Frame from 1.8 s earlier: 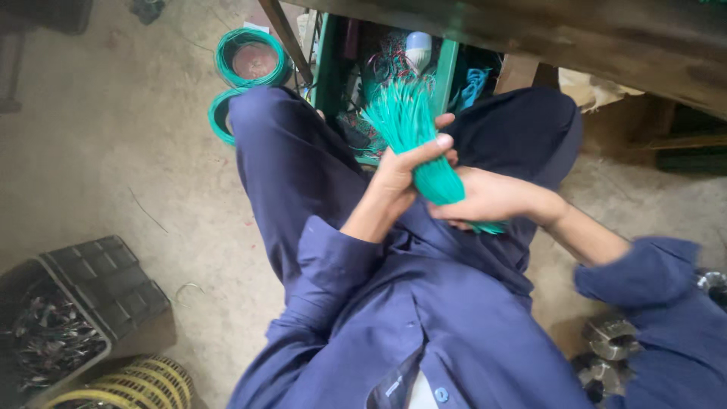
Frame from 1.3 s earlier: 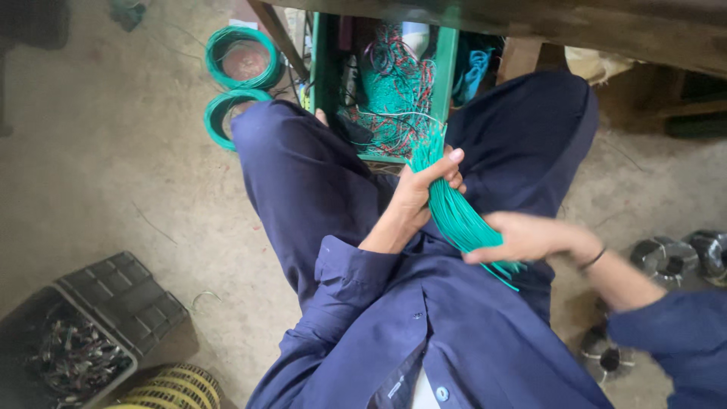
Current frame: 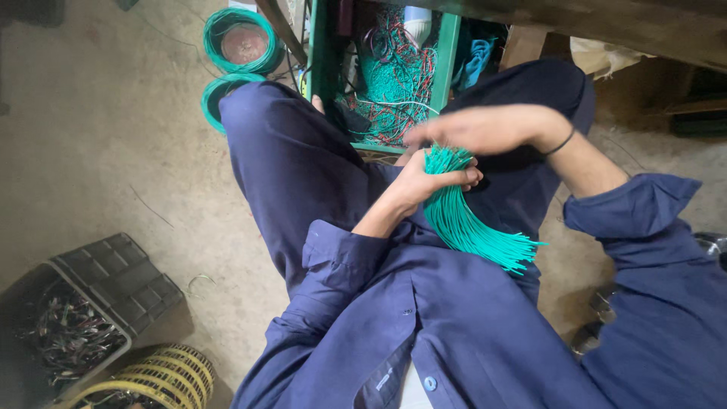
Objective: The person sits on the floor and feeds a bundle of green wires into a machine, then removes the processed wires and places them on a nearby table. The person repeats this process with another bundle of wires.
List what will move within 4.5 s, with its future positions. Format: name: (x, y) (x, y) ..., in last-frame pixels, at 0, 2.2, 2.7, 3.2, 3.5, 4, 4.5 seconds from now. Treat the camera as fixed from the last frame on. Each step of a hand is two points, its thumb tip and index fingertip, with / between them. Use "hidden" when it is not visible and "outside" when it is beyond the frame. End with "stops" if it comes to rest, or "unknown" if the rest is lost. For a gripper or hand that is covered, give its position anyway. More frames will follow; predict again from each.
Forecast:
left hand: (470, 176)/(470, 167) (200, 96)/(201, 98) (256, 78)/(253, 82) (235, 79)/(241, 88) (320, 61)/(325, 73) (419, 172)/(417, 166) (420, 169)/(418, 159)
right hand: (444, 143)/(413, 136) outside unknown

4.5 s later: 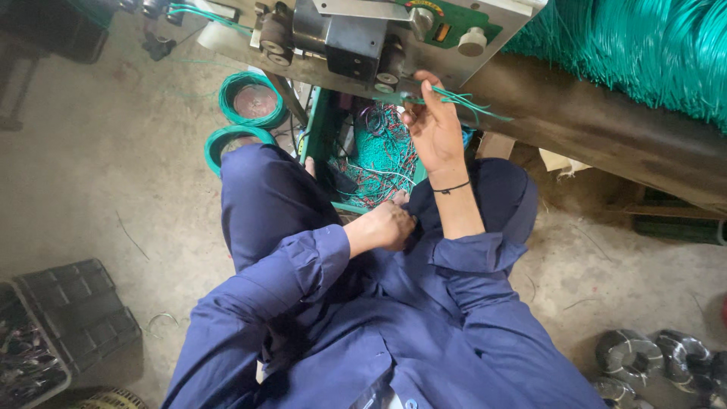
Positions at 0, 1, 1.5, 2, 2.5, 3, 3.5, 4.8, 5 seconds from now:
left hand: (399, 239)/(399, 229) (397, 230)/(401, 214) stops

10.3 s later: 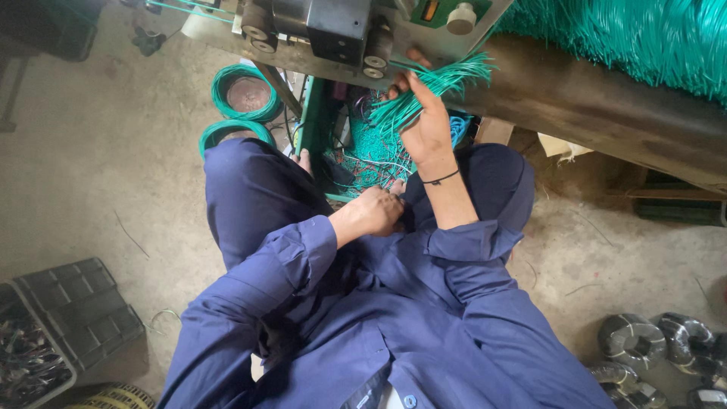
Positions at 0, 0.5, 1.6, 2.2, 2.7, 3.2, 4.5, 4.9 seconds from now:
left hand: (400, 230)/(390, 211) (399, 229)/(395, 205) (398, 230)/(391, 210) (400, 230)/(396, 202) (399, 230)/(394, 206) (400, 231)/(393, 207) (418, 235)/(410, 227) (396, 197)/(418, 187)
right hand: (414, 73)/(411, 58) (415, 71)/(409, 60) (417, 72)/(415, 54) (418, 74)/(414, 57) (417, 74)/(417, 55) (416, 72)/(412, 61) (422, 72)/(417, 61) (431, 68)/(418, 60)

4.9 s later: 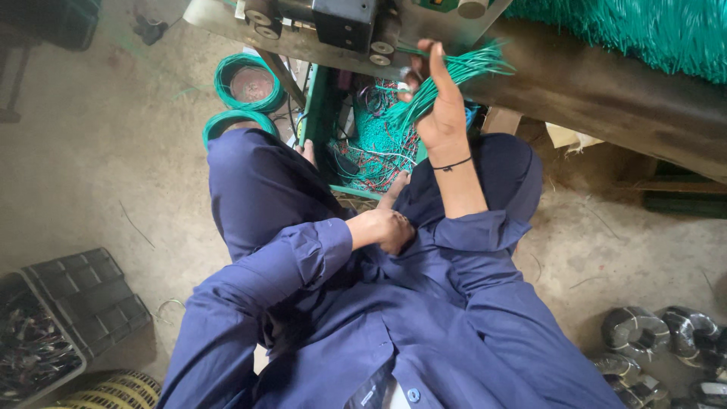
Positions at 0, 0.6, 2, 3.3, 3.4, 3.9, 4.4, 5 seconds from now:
left hand: (401, 188)/(423, 177) (401, 229)/(407, 224) (327, 85)/(376, 70) (337, 79)/(382, 64) (332, 83)/(373, 74) (322, 91)/(358, 91) (345, 81)/(387, 86) (339, 79)/(377, 87)
right hand: (437, 55)/(424, 47) (432, 57)/(425, 45) (422, 63)/(420, 41) (429, 58)/(421, 49) (425, 58)/(419, 49) stops

